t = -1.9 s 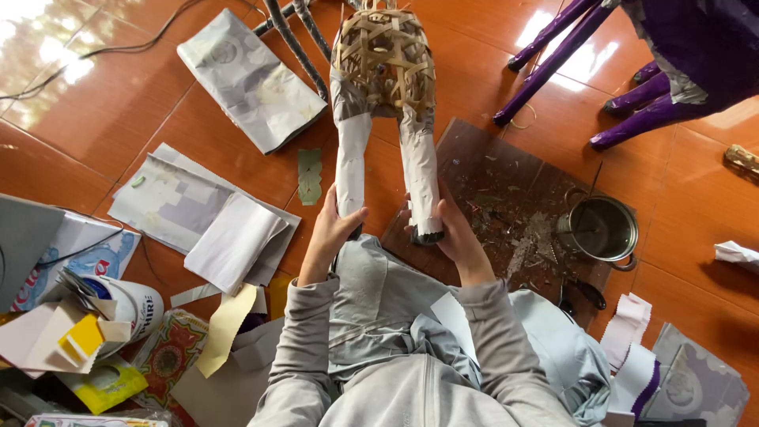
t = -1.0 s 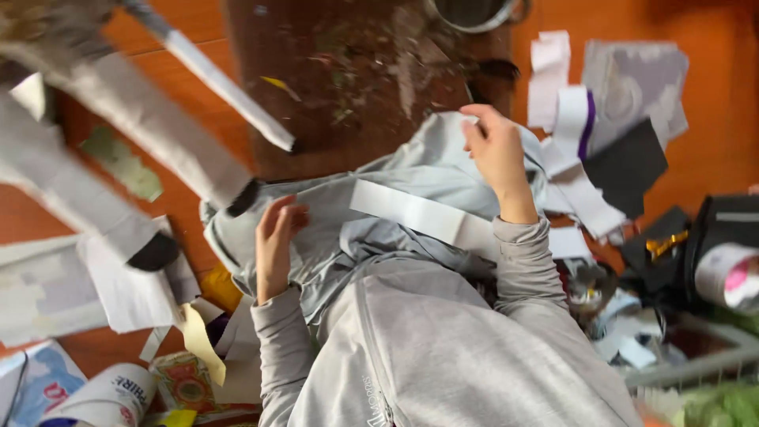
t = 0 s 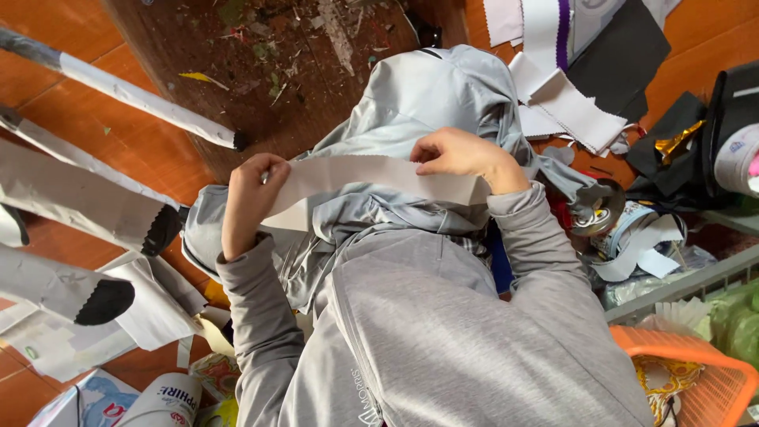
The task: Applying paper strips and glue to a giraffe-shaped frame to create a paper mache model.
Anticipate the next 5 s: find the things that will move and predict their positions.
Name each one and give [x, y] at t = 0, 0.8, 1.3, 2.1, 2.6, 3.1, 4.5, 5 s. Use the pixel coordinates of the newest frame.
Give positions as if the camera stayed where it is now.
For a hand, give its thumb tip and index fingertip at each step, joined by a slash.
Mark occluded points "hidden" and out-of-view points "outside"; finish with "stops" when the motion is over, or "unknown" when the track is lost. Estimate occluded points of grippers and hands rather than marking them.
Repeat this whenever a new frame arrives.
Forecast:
white paper strip: [368, 173] [349, 201] [304, 213] [307, 188] [283, 186] [262, 174] [289, 82] [279, 90]
white paper strip: hidden hidden [379, 157] [358, 155] [331, 150] [365, 153] [329, 155] [283, 117]
thin glue brush: outside outside outside outside outside outside outside [295, 63]
left hand: [286, 166]/[284, 162] [366, 204]/[361, 199] [319, 208]/[324, 200] [328, 149]/[336, 136] [300, 164]/[313, 148] [314, 158]/[308, 135] [316, 142]/[312, 137] [314, 141]/[307, 131]
right hand: [419, 175]/[412, 165] [362, 197]/[370, 193] [360, 140]/[366, 136] [324, 382]/[301, 364] unknown

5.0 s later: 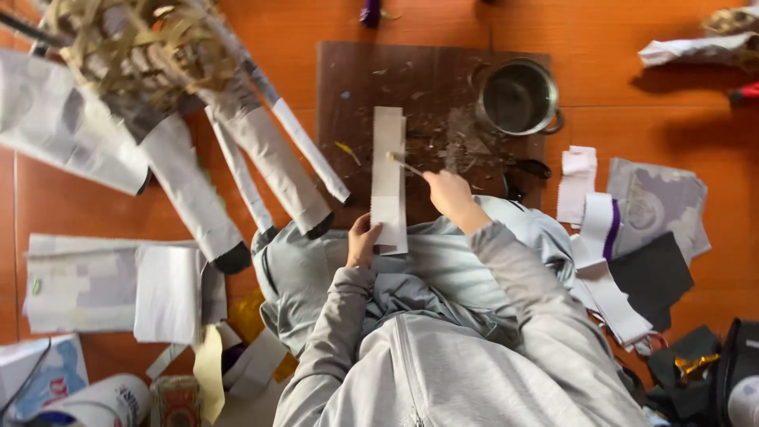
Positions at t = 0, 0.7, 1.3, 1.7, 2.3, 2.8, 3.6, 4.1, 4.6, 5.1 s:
white paper strip: [387, 178] [390, 171] [381, 178] [389, 190] [392, 218] [381, 215] [285, 95] [271, 104] [272, 107] [221, 101]
white paper strip: [401, 202] [412, 260] stops
thin glue brush: [410, 167] [398, 235] [428, 244] [392, 168] [490, 129] [582, 155] stops
left hand: [378, 222]/[375, 212] [382, 215]/[389, 216] [366, 208]/[379, 204] [378, 247]/[395, 248] [390, 272]/[408, 273] [361, 244]/[370, 250] [237, 170]/[249, 149] [192, 148]/[190, 141] [250, 137]/[243, 132] [230, 156]/[222, 131]
right hand: [431, 180]/[425, 173] [431, 264]/[418, 249] [450, 263]/[446, 252] [414, 193]/[406, 177] [486, 146]/[487, 140] [386, 252]/[378, 239] [293, 103]/[286, 111] [290, 92]/[284, 101] [286, 105]/[282, 119] [193, 86]/[208, 109]

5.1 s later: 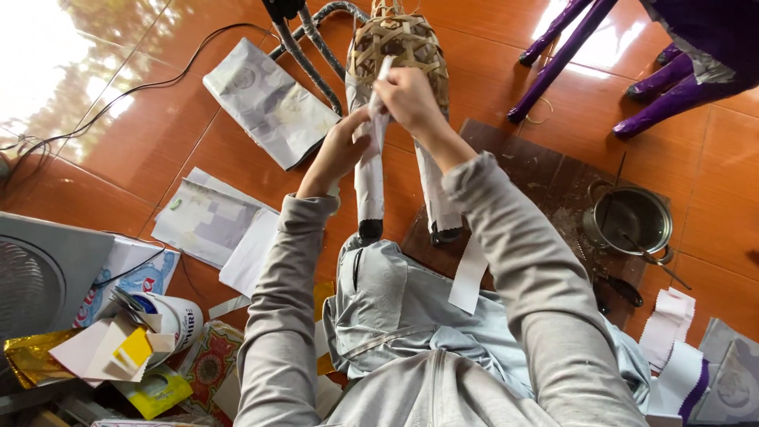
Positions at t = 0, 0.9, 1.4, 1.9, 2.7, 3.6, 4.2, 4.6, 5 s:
woven bamboo giraffe frame with papered legs: [397, 83] [384, 114] [385, 110] [380, 124] [386, 121] stops
white paper strip: [377, 107] [344, 131] [350, 138] [350, 147] [353, 123] stops
white paper strip: [468, 275] [468, 275] [468, 275] [468, 275] [483, 230] [488, 235] [482, 233] [480, 239] [484, 225]
thin glue brush: [658, 263] [658, 263] [658, 263] [658, 263] [658, 263] [583, 282] [502, 237] [503, 316] [511, 300]
left hand: [372, 135]/[378, 117] [340, 125]/[346, 130] [354, 129]/[357, 130] [326, 128]/[344, 110] [471, 275]/[453, 259] [461, 279]/[466, 276] [460, 279]/[464, 284] [465, 266]/[476, 271] [463, 255]/[478, 256]
right hand: [377, 84]/[377, 101] [331, 128]/[349, 79] [333, 111]/[350, 100] [339, 110]/[350, 100] [523, 293]/[522, 284] [585, 268]/[577, 263] [514, 276]/[512, 258] [516, 347]/[513, 340] [525, 339]/[521, 327]

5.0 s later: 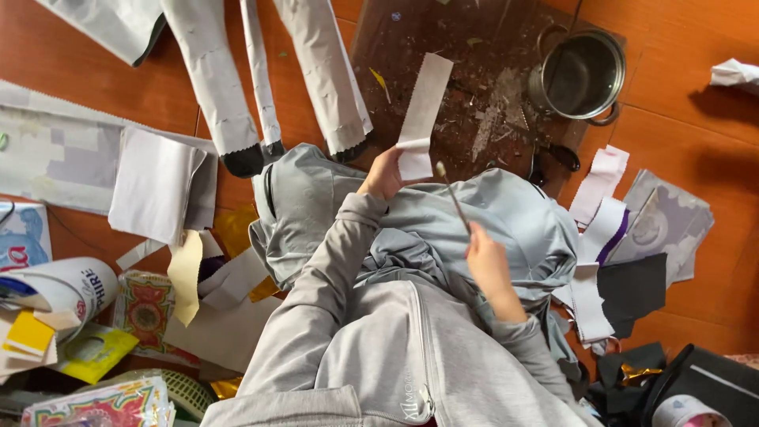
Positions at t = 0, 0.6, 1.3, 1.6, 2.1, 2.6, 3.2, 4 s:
woven bamboo giraffe frame with papered legs: [261, 47] [261, 47] [261, 47] [261, 47] outside outside outside outside
white paper strip: [422, 115] [427, 128] [427, 134] [450, 131] [459, 149] [387, 121] [348, 95] [283, 59]
thin glue brush: [455, 202] [457, 86] [597, 156] stops
left hand: [402, 146]/[419, 144] [409, 169]/[424, 170] [419, 148]/[435, 149] [422, 128]/[442, 146] [347, 149]/[335, 103] [316, 200]/[342, 159] [254, 70]/[296, 43] [323, 62]/[332, 82]
right hand: [470, 232]/[466, 220] [454, 117]/[454, 101] [517, 144]/[489, 149] [469, 136]/[467, 129] [495, 138]/[489, 122] [417, 107]/[407, 88] [417, 76]/[401, 59] [313, 58]/[325, 58]

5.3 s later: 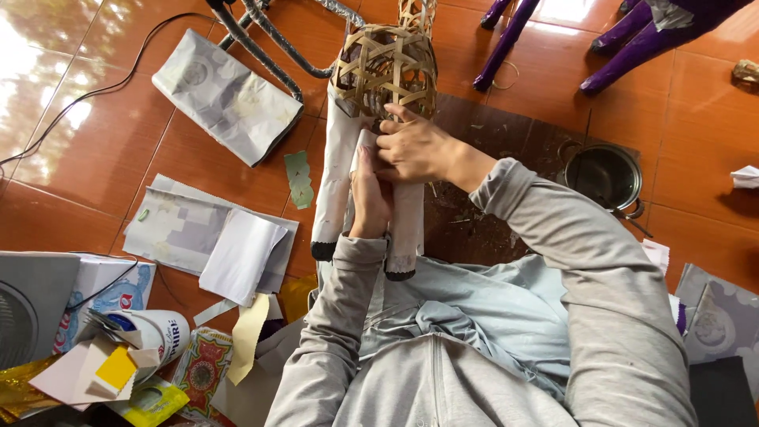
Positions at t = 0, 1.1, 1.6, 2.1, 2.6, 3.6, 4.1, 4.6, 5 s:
woven bamboo giraffe frame with papered legs: [382, 101] [366, 98] [366, 98] [363, 96] [362, 103] [342, 127] stops
white paper strip: [370, 148] [406, 124] [404, 125] [390, 126] [390, 127] hidden hidden hidden hidden
white paper strip with zigzag edge: hidden hidden hidden hidden hidden outside outside outside [564, 320]
left hand: [359, 147]/[376, 131] [382, 167]/[375, 152] [384, 173]/[369, 160] [401, 159]/[365, 125] [401, 163]/[366, 128] [395, 256]/[403, 256] [455, 353]/[447, 350] [471, 326]/[473, 328] [505, 289]/[520, 317]
right hand: [382, 166]/[399, 161] [415, 123]/[411, 137] [420, 118]/[411, 125] [421, 114]/[411, 116] [408, 117]/[410, 111] [599, 297]/[597, 292] [624, 385]/[634, 403] outside [515, 351]/[520, 340]

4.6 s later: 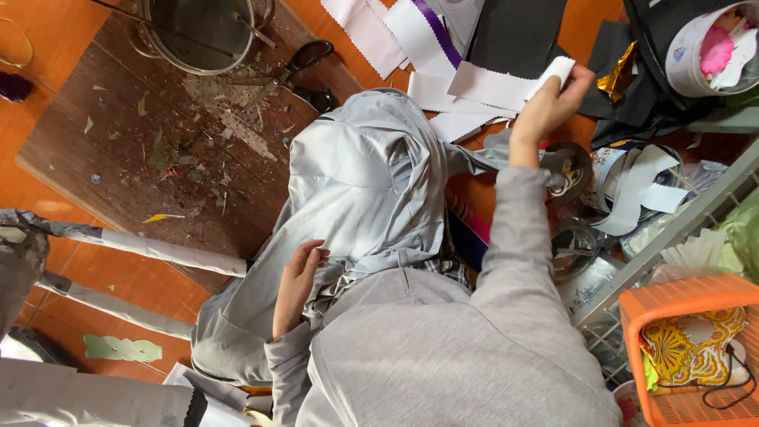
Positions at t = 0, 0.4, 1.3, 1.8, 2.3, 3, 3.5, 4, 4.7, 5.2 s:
white paper strip with zigzag edge: [510, 87] [300, 207] [251, 288] [238, 287] [256, 298] [235, 291] [209, 314] [129, 395] outside [68, 422]
left hand: [317, 251]/[324, 243] [275, 222]/[316, 206] [273, 239]/[258, 219] [252, 241]/[224, 249] [255, 243]/[261, 235] [238, 245]/[234, 243] [229, 242]/[237, 246] [146, 265]/[110, 260] [74, 292]/outside [111, 273]/[61, 268]
right hand: [548, 77]/[556, 69] [329, 253]/[316, 249] [288, 213]/[286, 215] [260, 215]/[253, 200] [262, 214]/[269, 208] [261, 195]/[259, 196] unknown

